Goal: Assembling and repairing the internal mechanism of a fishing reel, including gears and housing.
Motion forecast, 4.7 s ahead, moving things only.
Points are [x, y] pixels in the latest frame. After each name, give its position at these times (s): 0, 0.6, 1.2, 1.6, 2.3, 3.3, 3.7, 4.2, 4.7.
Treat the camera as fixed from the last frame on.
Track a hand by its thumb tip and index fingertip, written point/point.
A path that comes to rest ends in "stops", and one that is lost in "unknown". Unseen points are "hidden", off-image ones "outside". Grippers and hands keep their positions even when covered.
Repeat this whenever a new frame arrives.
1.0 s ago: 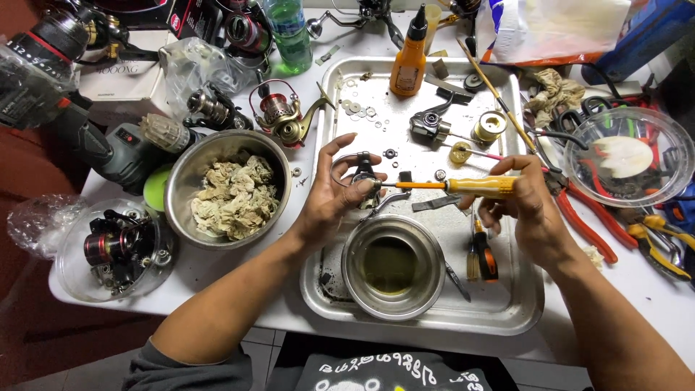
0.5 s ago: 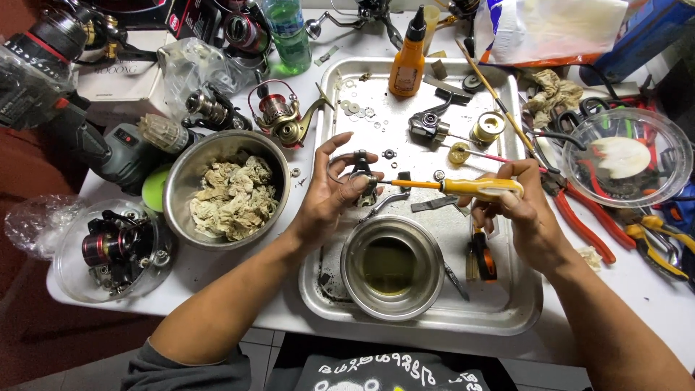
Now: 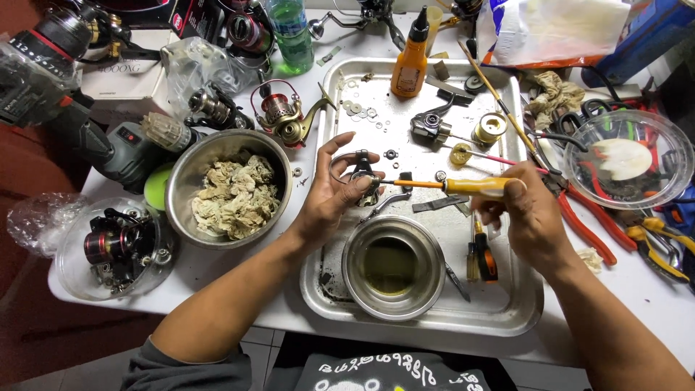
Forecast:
yellow-handled screwdriver: [462, 187] [462, 190] [461, 185] [461, 186] [460, 187] [479, 179] [509, 189] [502, 203] [500, 206]
left hand: [365, 182]/[352, 137] [366, 184]/[353, 138] [365, 183]/[344, 131] [365, 183]/[346, 132] [366, 184]/[348, 134] [342, 164]/[341, 131] [346, 167]/[348, 136] [349, 169]/[350, 137] [353, 171]/[352, 138]
right hand: [510, 186]/[494, 197] [514, 179]/[487, 202] [505, 185]/[499, 190] [510, 185]/[496, 194] [503, 190]/[491, 187] [513, 175]/[512, 197] [543, 184]/[542, 189] [531, 216]/[537, 194] [518, 226]/[525, 190]

